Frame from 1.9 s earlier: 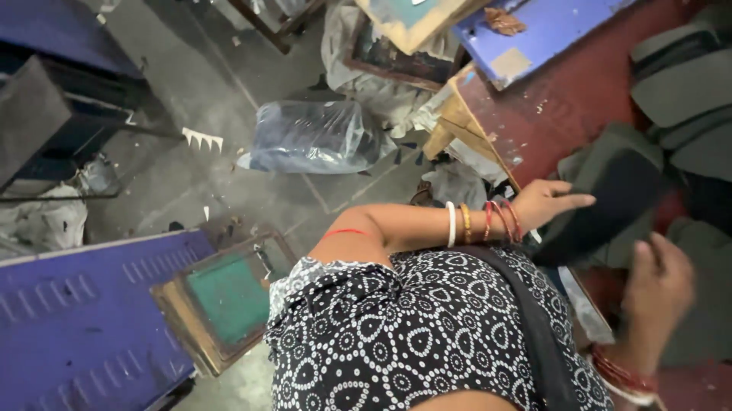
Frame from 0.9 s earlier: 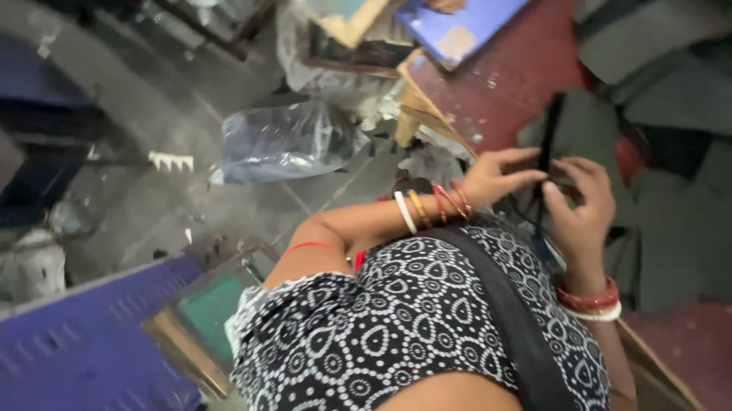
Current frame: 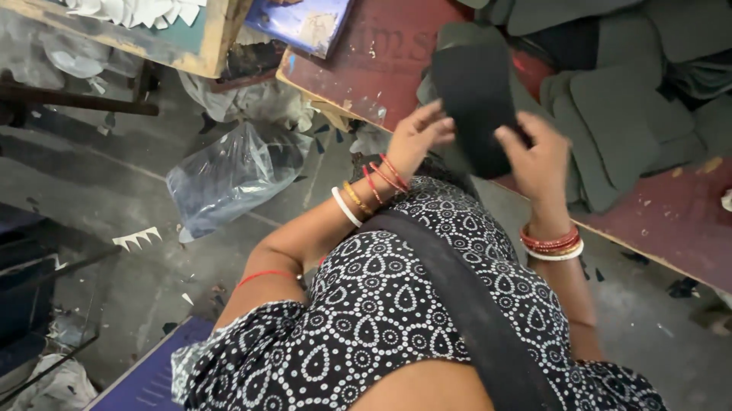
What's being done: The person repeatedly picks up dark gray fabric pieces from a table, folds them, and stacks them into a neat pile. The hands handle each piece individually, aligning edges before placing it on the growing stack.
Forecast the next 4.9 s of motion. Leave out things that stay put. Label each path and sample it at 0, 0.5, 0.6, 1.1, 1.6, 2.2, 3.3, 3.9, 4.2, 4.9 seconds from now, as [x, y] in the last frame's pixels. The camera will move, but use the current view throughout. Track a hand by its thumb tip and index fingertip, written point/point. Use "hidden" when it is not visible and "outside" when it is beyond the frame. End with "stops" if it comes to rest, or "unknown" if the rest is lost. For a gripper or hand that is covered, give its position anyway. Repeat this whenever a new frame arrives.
stack of dark gray fabric pieces: [471, 63] [454, 95] [453, 95] [448, 107] [456, 81] [431, 106] [431, 115] [421, 100] [431, 98] [435, 88]
gray and black fabric piece: [476, 108] [469, 88] hidden hidden hidden hidden hidden hidden hidden hidden
left hand: [445, 124]/[453, 110] [410, 115]/[399, 108] [414, 125]/[413, 123] [449, 111]/[431, 119] [467, 112]/[432, 79] [435, 90]/[441, 60] [412, 110]/[436, 85] [413, 112]/[389, 54] [409, 110]/[398, 72] [411, 112]/[399, 70]
right hand: [504, 137]/[519, 120] [479, 94]/[496, 71] [477, 88]/[502, 58] [472, 94]/[470, 89] [493, 86]/[474, 91] [433, 128]/[441, 63] [464, 123]/[456, 79] [457, 123]/[499, 59] [465, 113]/[489, 75] [464, 122]/[490, 77]

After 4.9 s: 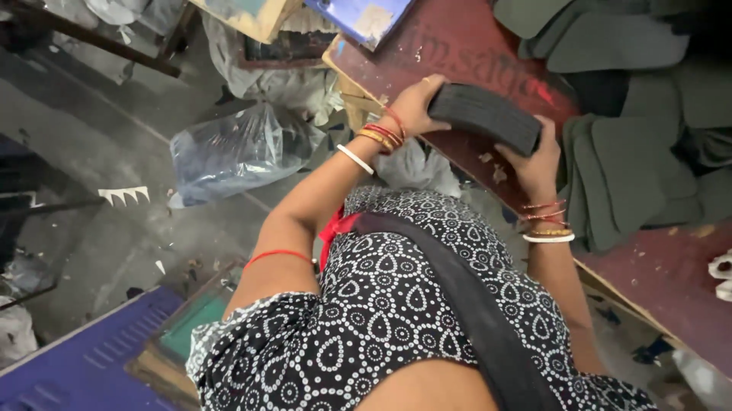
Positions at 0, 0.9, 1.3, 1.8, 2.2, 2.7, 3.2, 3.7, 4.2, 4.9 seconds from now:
stack of dark gray fabric pieces: [485, 116] [401, 30] [387, 22] stops
stack of dark gray fabric pieces: [618, 177] [618, 177] [618, 177] [593, 155] [586, 140] [566, 124] [509, 152] [503, 138] [509, 139] [516, 128]
left hand: [446, 130]/[446, 87] [395, 55]/[380, 58] [360, 62]/[348, 58] [510, 148]/[507, 154] [543, 146]/[535, 158] [536, 175]/[543, 133] [531, 167]/[535, 84] [490, 133]/[511, 108] [491, 126]/[544, 80] [512, 139]/[565, 102]
right hand: [494, 153]/[531, 117] [542, 111]/[561, 83] [623, 169]/[640, 159] [629, 165]/[643, 168] [559, 169]/[599, 162] [559, 163]/[553, 162] [528, 172]/[556, 117] [533, 178]/[548, 131] [531, 158]/[592, 122] [540, 144]/[571, 92]

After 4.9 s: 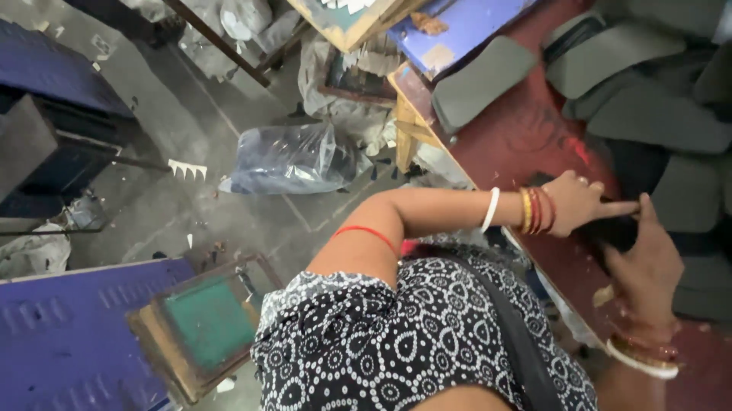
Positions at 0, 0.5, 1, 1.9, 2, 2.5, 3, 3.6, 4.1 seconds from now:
stack of dark gray fabric pieces: [600, 228] [591, 233] [592, 223] [579, 230] [582, 226] [594, 223] [607, 239] [620, 240] [635, 220]
left hand: [570, 229]/[634, 211] [565, 213]/[604, 203] [551, 233]/[561, 167] [535, 223]/[559, 181] [534, 217]/[555, 180] [532, 213]/[553, 182] [556, 228]/[605, 167] [594, 226]/[691, 175] [511, 179]/[520, 147]
right hand: [600, 243]/[644, 204] [595, 249]/[611, 224] [581, 259]/[667, 235] [576, 259]/[624, 235] [575, 257]/[622, 234] [588, 264]/[620, 231] [577, 279]/[607, 252] [560, 272]/[588, 252] [587, 253]/[580, 243]

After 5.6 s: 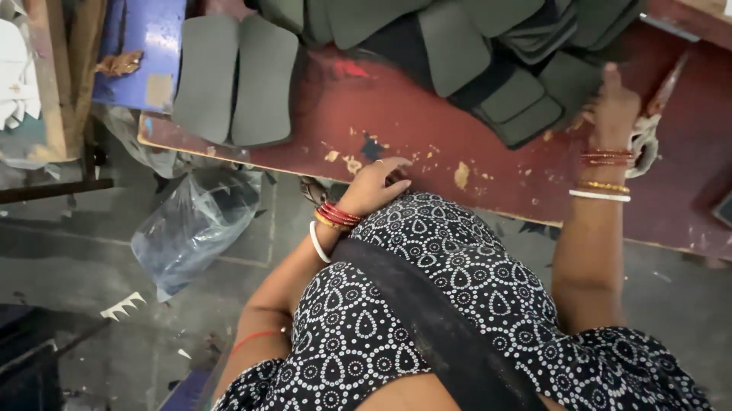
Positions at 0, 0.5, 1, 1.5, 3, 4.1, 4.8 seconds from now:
dark gray fabric piece: [574, 82] [523, 89] [409, 120] [352, 94] [315, 94] stops
bunch of gray and black fabric pieces: [454, 48] [454, 48] [454, 48] [454, 48] [426, 87] [435, 81] [440, 81]
left hand: [407, 184]/[409, 165] [431, 167]/[432, 139] [403, 126]/[399, 109] [344, 109]/[313, 82] [418, 98]/[420, 94] [417, 91]/[418, 98] [430, 109]/[441, 111]
right hand: [608, 71]/[599, 86] [541, 108]/[547, 85] [453, 130]/[451, 106] [513, 21]/outside [474, 76]/[495, 71] [451, 87]/[482, 69] [456, 98]/[485, 81]

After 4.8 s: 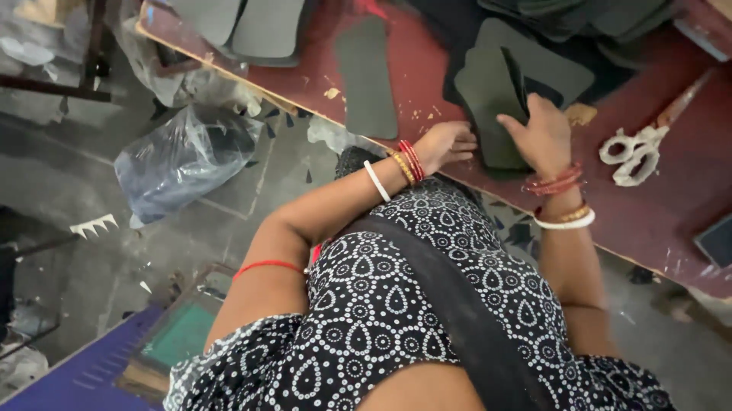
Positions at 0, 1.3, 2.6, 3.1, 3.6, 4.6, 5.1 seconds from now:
bunch of gray and black fabric pieces: [494, 100] [410, 113] [376, 106] [389, 110] [380, 124] [366, 111] [359, 107]
gray and black fabric piece: hidden hidden [575, 110] [573, 100] [593, 78] [397, 111] [459, 123]
left hand: [464, 123]/[473, 127] [426, 146]/[444, 123] [354, 138]/[403, 104] [377, 135]/[426, 117] [382, 137]/[420, 135] [379, 119]/[404, 121] [349, 94]/[383, 91]
right hand: [497, 120]/[530, 110] [439, 89]/[432, 33] [598, 109]/[642, 76] [557, 122]/[599, 78] [623, 98]/[604, 97] [414, 129]/[430, 96] [466, 118]/[461, 111]

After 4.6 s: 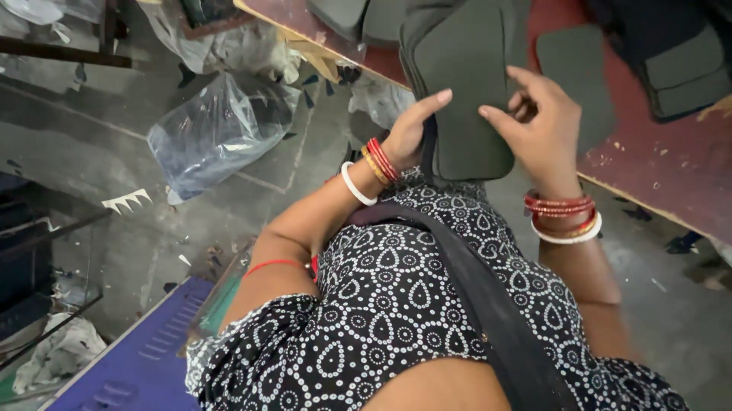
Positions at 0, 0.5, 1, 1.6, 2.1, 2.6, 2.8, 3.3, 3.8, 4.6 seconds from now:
bunch of gray and black fabric pieces: [455, 94] [448, 89] [450, 78] [435, 95] [436, 85] [408, 73] [427, 77] [424, 86] [438, 87] [445, 95]
dark gray fabric piece: [578, 74] [578, 74] [578, 74] [580, 92] [604, 76] stops
gray and black fabric piece: [467, 91] [560, 108] hidden hidden hidden hidden hidden hidden hidden hidden
gray and black fabric piece: hidden hidden hidden [443, 92] [451, 85] [540, 48] [523, 50] hidden hidden [519, 64]
dark gray fabric piece: hidden hidden hidden hidden hidden [423, 73] [442, 77] [496, 84] [492, 83] hidden
left hand: [444, 100]/[469, 101] [413, 72]/[450, 69] [444, 114]/[460, 109] [426, 105]/[451, 100] [442, 103]/[455, 93] [413, 89]/[434, 79] [420, 104]/[433, 89] [439, 112]/[454, 98] [442, 119]/[455, 105] [423, 113]/[467, 96]
right hand: [487, 111]/[510, 75] [568, 102]/[567, 94] [484, 111]/[513, 74] [550, 114]/[593, 75] [462, 125]/[500, 76] [525, 93]/[545, 59] [515, 101]/[527, 73] [512, 101]/[520, 95] [537, 95]/[605, 34] [581, 104]/[628, 71]

